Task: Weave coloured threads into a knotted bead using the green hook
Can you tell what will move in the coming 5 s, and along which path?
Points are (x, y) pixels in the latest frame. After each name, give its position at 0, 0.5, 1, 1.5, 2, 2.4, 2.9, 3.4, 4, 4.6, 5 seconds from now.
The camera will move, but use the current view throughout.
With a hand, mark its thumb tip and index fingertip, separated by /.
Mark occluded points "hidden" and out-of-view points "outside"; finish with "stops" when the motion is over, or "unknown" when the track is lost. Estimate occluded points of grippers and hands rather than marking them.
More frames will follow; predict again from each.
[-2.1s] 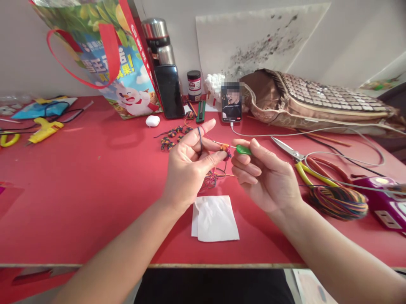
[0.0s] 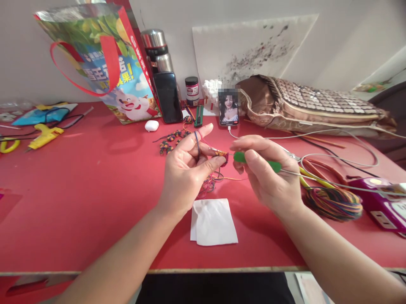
green-handled crochet hook: (247, 160) (249, 159) (248, 157) (248, 163) (247, 155) (243, 156) (240, 155) (242, 154) (243, 154) (247, 155) (246, 161)
left hand: (232, 157)/(215, 127) (229, 154)/(215, 128) (229, 153)/(216, 128) (230, 154)/(215, 123) (226, 151)/(211, 123) (226, 151)/(212, 124) (225, 155)/(213, 123) (227, 152)/(213, 126) (225, 153)/(212, 126) (224, 152)/(212, 127) (233, 155)/(214, 126)
right hand: (245, 150)/(237, 148) (247, 149)/(238, 144) (250, 145)/(247, 161) (250, 165)/(248, 166) (254, 143)/(239, 146) (251, 145)/(236, 148) (247, 139)/(234, 146) (253, 138)/(236, 146) (253, 133)/(229, 144) (262, 128)/(234, 142) (256, 152)/(233, 152)

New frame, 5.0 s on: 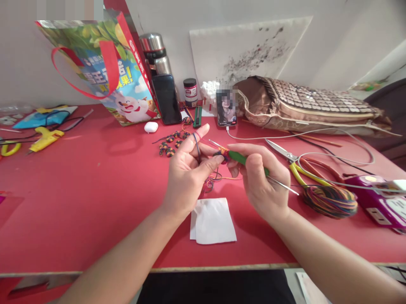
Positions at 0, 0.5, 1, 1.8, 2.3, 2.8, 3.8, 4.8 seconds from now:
green-handled crochet hook: (242, 160) (242, 154) (240, 157) (242, 155) (241, 158) (246, 162) (239, 163) (255, 165)
multicoloured knotted thread bead: (221, 156) (222, 154) (221, 156) (220, 155) (221, 157) (215, 165) (215, 164) (217, 173)
left hand: (230, 155)/(211, 127) (224, 154)/(214, 136) (225, 158)/(217, 131) (224, 154)/(214, 129) (225, 156)/(220, 133) (220, 164)/(227, 136) (220, 163)/(217, 126) (220, 179)/(234, 129)
right hand: (251, 151)/(229, 152) (259, 132)/(231, 145) (247, 144)/(226, 152) (250, 124)/(232, 145) (253, 124)/(232, 153) (261, 122)/(237, 162) (240, 155)/(228, 158) (248, 157)/(242, 164)

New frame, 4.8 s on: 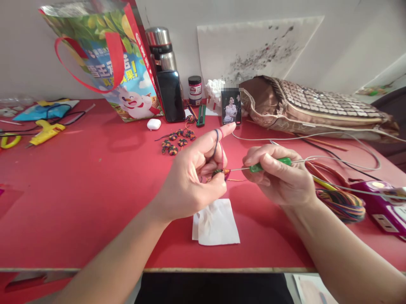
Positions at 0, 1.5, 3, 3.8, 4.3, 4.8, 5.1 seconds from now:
green-handled crochet hook: (265, 165) (256, 189) (271, 187) (266, 162) (258, 164) (249, 157) (253, 167)
multicoloured knotted thread bead: (223, 173) (228, 162) (219, 161) (230, 165) (233, 160) (228, 160) (232, 168)
left hand: (227, 179)/(243, 128) (243, 165)/(230, 134) (221, 161)/(233, 133) (235, 163)/(236, 126) (241, 159)/(229, 121) (229, 155)/(224, 123) (240, 166)/(230, 119)
right hand: (258, 157)/(251, 164) (228, 175)/(221, 167) (243, 171)/(231, 178) (258, 148)/(252, 160) (252, 154)/(245, 155) (251, 146)/(243, 160) (257, 159)/(248, 166)

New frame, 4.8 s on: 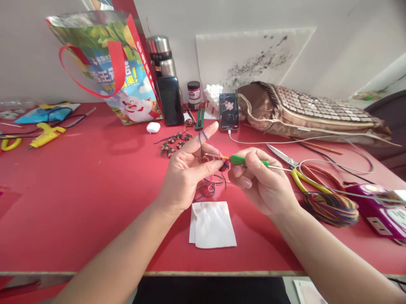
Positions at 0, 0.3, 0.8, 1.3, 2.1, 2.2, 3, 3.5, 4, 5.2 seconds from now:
green-handled crochet hook: (244, 161) (247, 171) (241, 160) (236, 163) (235, 166) (242, 160) (233, 159) (230, 160) (230, 165) (234, 165)
multicoloured knotted thread bead: (225, 164) (228, 172) (225, 161) (217, 160) (217, 163) (226, 162) (219, 158) (215, 159) (214, 165) (219, 158)
left hand: (226, 158)/(221, 128) (236, 169)/(226, 124) (231, 160)/(218, 128) (227, 156)/(210, 129) (232, 163)/(211, 129) (234, 163)/(212, 131) (223, 156)/(209, 132) (221, 154)/(206, 131) (225, 162)/(212, 130) (228, 155)/(190, 122)
right hand: (246, 150)/(239, 164) (250, 163)/(243, 169) (250, 146)/(235, 151) (243, 147)/(228, 155) (235, 159)/(226, 161) (244, 149)/(232, 154) (234, 142)/(226, 150) (233, 148)/(221, 151) (233, 157)/(226, 161) (230, 160)/(226, 153)

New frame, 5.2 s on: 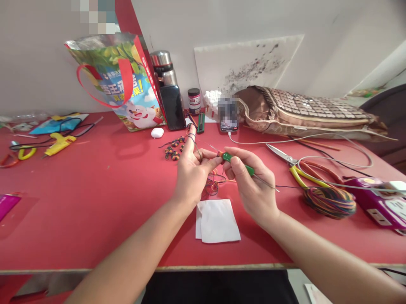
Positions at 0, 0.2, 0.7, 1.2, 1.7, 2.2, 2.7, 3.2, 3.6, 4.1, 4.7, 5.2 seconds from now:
green-handled crochet hook: (235, 162) (235, 161) (236, 165) (236, 167) (239, 160) (239, 160) (242, 160) (242, 160) (244, 160) (243, 161) (244, 163) (249, 162)
multicoloured knotted thread bead: (221, 157) (220, 158) (222, 160) (222, 159) (221, 157) (221, 157) (218, 156) (214, 155) (216, 154) (214, 155) (212, 156) (213, 160)
left hand: (228, 154)/(192, 126) (224, 155)/(192, 127) (226, 157)/(196, 126) (227, 159)/(202, 124) (226, 158)/(199, 123) (222, 158)/(195, 125) (221, 156)/(191, 122) (219, 154)/(191, 116) (220, 148)/(192, 113) (218, 151)/(192, 114) (215, 152)/(195, 114) (216, 155)/(198, 117)
right hand: (231, 157)/(226, 152) (236, 157)/(227, 151) (234, 164)/(222, 153) (233, 168)/(220, 153) (240, 155)/(225, 151) (241, 155)/(228, 151) (241, 156)/(229, 150) (242, 158)/(229, 151) (243, 157)/(230, 150) (241, 159)/(231, 151) (241, 160)/(229, 157) (246, 158)/(235, 155)

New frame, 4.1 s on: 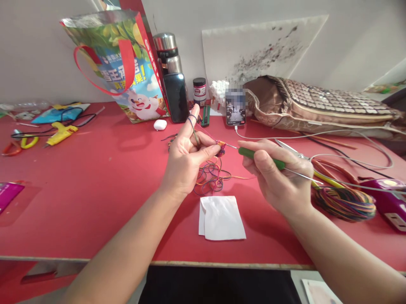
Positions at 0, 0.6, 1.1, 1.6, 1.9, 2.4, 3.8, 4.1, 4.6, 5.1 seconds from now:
green-handled crochet hook: (254, 155) (256, 158) (262, 157) (268, 152) (267, 153) (267, 154) (252, 156) (255, 149) (249, 154) (250, 152)
multicoloured knotted thread bead: (220, 149) (218, 150) (219, 154) (226, 149) (225, 149) (223, 150) (231, 155) (237, 151) (229, 155) (232, 153)
left hand: (226, 144)/(198, 103) (222, 145)/(200, 104) (223, 148)/(204, 107) (229, 143)/(209, 103) (227, 143)/(213, 109) (225, 143)/(214, 113) (237, 149)/(222, 120) (236, 150)/(219, 123) (239, 150)/(223, 124) (237, 150)/(223, 121)
right hand: (253, 154)/(241, 144) (252, 154)/(239, 151) (258, 152)/(246, 149) (266, 144)/(257, 143) (265, 146)/(257, 142) (265, 147)/(253, 146) (256, 147)/(239, 151) (262, 134)/(245, 139) (255, 136)/(233, 147) (261, 133)/(238, 143)

